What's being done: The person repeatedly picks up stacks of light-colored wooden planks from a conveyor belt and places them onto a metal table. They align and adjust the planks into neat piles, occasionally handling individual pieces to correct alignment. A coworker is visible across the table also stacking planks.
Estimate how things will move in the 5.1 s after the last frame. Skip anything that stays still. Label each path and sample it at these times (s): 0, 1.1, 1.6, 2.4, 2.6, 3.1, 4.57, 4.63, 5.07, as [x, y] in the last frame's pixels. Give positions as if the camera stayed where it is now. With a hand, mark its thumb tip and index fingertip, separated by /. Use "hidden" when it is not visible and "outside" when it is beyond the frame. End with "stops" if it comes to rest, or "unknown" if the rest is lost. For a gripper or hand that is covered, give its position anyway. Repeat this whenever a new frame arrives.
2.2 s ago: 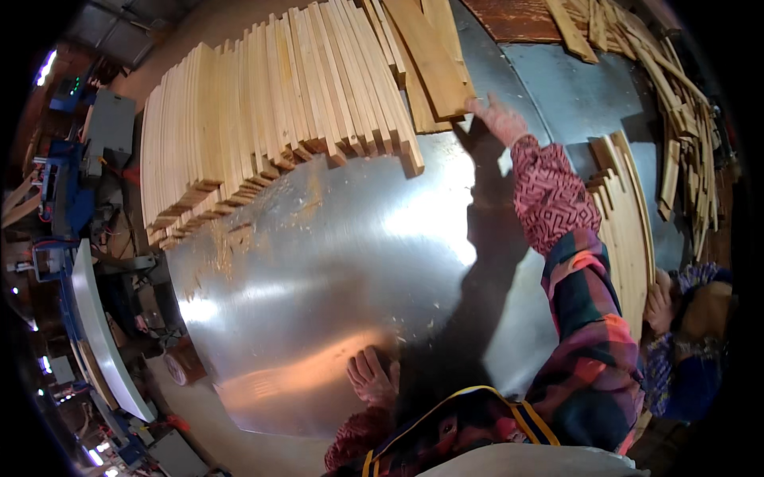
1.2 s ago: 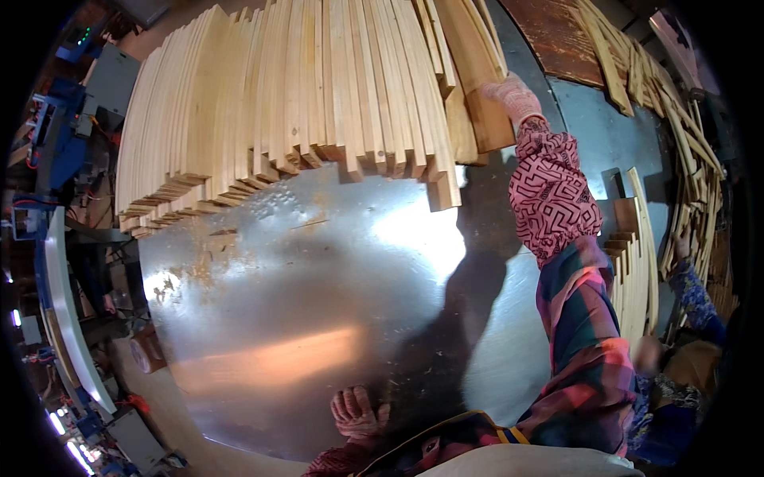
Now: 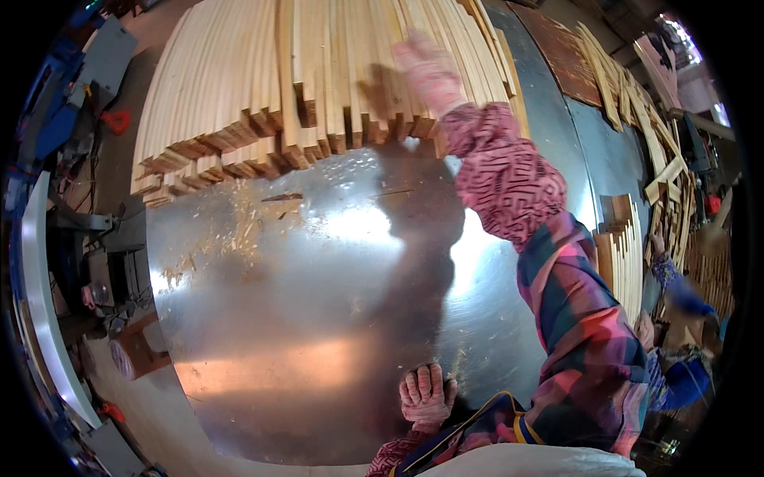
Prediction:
bundle of pale wooden planks: [621, 256] [621, 256] [621, 256] [621, 256] [621, 256] [601, 301] [610, 286] stops
long light wooden plank: hidden hidden [568, 315] [568, 315] [563, 316] [565, 303] [514, 319] [515, 319] [514, 287]
knotty light wooden plank: hidden hidden hidden hidden hidden hidden [563, 326] [563, 329] [582, 280]
left hand: [453, 385]/[435, 374] [452, 382]/[428, 369] [444, 382]/[425, 363] [440, 379]/[425, 354] [508, 379]/[492, 359] [589, 345]/[574, 322] [518, 355]/[519, 346] [515, 361]/[515, 353] [511, 357]/[501, 346]
right hand: [392, 52]/[409, 34] [504, 172]/[516, 141] [485, 161]/[522, 134] [543, 406]/[537, 405] [566, 385]/[559, 381] [589, 408]/[580, 414] [561, 384]/[552, 378] [560, 387]/[549, 383] [579, 296]/[576, 287]

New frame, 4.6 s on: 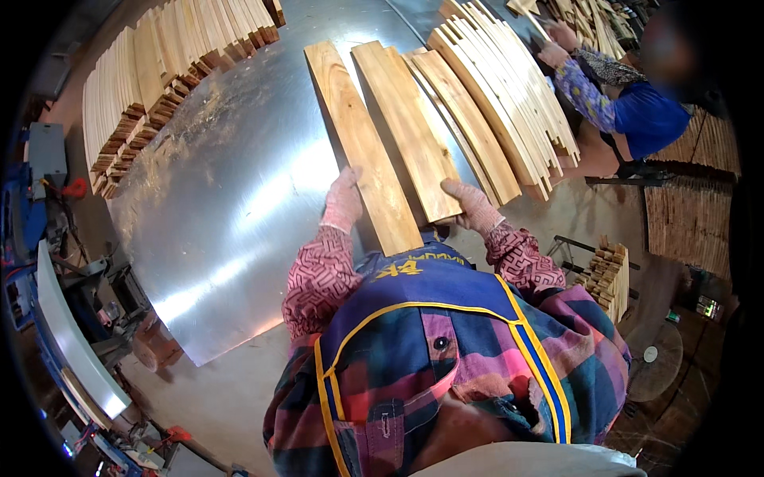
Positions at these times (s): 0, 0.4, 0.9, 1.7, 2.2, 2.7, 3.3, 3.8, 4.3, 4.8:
bundle of pale wooden planks: [504, 95] [504, 95] [504, 95] [504, 95] [504, 95] [496, 113] [473, 97] [447, 106] [401, 156] [293, 228]
long light wooden plank: [363, 143] [346, 117] [337, 113] [312, 124] [353, 129] [345, 130] [437, 109] [426, 104] [344, 142] [207, 227]
knotty light wooden plank: [406, 128] [389, 67] hidden hidden hidden hidden hidden hidden hidden hidden
knotty yellowish wooden plank: hidden hidden [415, 120] [415, 120] [406, 128] [391, 148] hidden hidden hidden hidden
left hand: [361, 172]/[366, 168] [365, 173]/[358, 171] [342, 166]/[347, 164] [319, 173]/[344, 164] [388, 199]/[386, 186] [381, 206]/[383, 200] [502, 168]/[452, 147] [487, 173]/[454, 146] [388, 226]/[358, 191] [250, 276]/[239, 271]
right hand: [443, 188]/[439, 193] [393, 89]/[395, 86] [324, 26]/[326, 23] [400, 183]/[410, 161] [405, 189]/[416, 168] [479, 188]/[502, 159] [544, 140]/[550, 130] [533, 74]/[538, 83] [495, 143]/[506, 146] [357, 199]/[384, 194]

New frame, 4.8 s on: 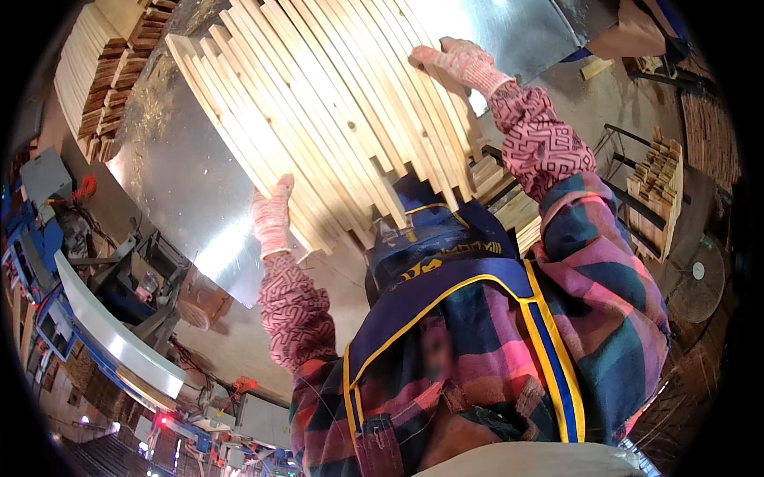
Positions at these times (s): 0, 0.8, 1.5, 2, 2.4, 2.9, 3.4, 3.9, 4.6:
bundle of pale wooden planks: [334, 113] [360, 74] [234, 21] [281, 83] [306, 125] [310, 136] [305, 136] [319, 142] [261, 178]
left hand: [292, 174]/[276, 175] [239, 105]/[256, 101] [90, 217]/[88, 206] [219, 190]/[210, 179] [266, 213]/[245, 202] [266, 229]/[264, 220] [233, 210]/[224, 210] [223, 223]/[240, 196] [229, 330]/[227, 305]
right hand: [420, 51]/[446, 51] outside/[401, 6] unknown

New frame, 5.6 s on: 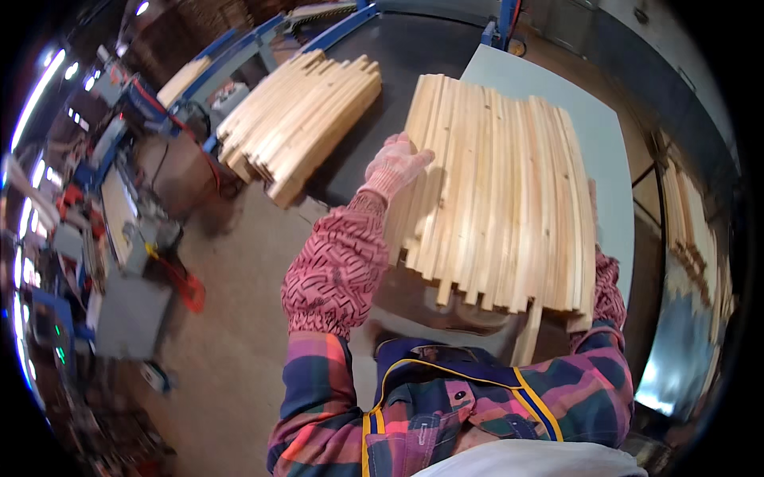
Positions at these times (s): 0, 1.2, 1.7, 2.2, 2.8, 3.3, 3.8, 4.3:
bundle of pale wooden planks: [495, 197] [495, 189] [498, 185] [466, 173] [497, 184] [534, 178] [536, 172] [531, 188]
row of pale wooden planks: [298, 117] [298, 117] [298, 117] [320, 103] [413, 24] stops
left hand: [428, 154]/[406, 140] [470, 287]/[495, 236] [443, 279]/[463, 244] [318, 187]/[325, 145] [270, 104]/[263, 81] [270, 101]/[262, 81] [372, 192]/[382, 158] [492, 264]/[482, 205]
right hand: [569, 184]/[574, 177] [588, 206]/[576, 203] [604, 193]/[603, 183] [495, 186]/[505, 172] [505, 200]/[528, 191] [509, 201]/[541, 192] [500, 196]/[533, 188] [599, 232]/[609, 226]

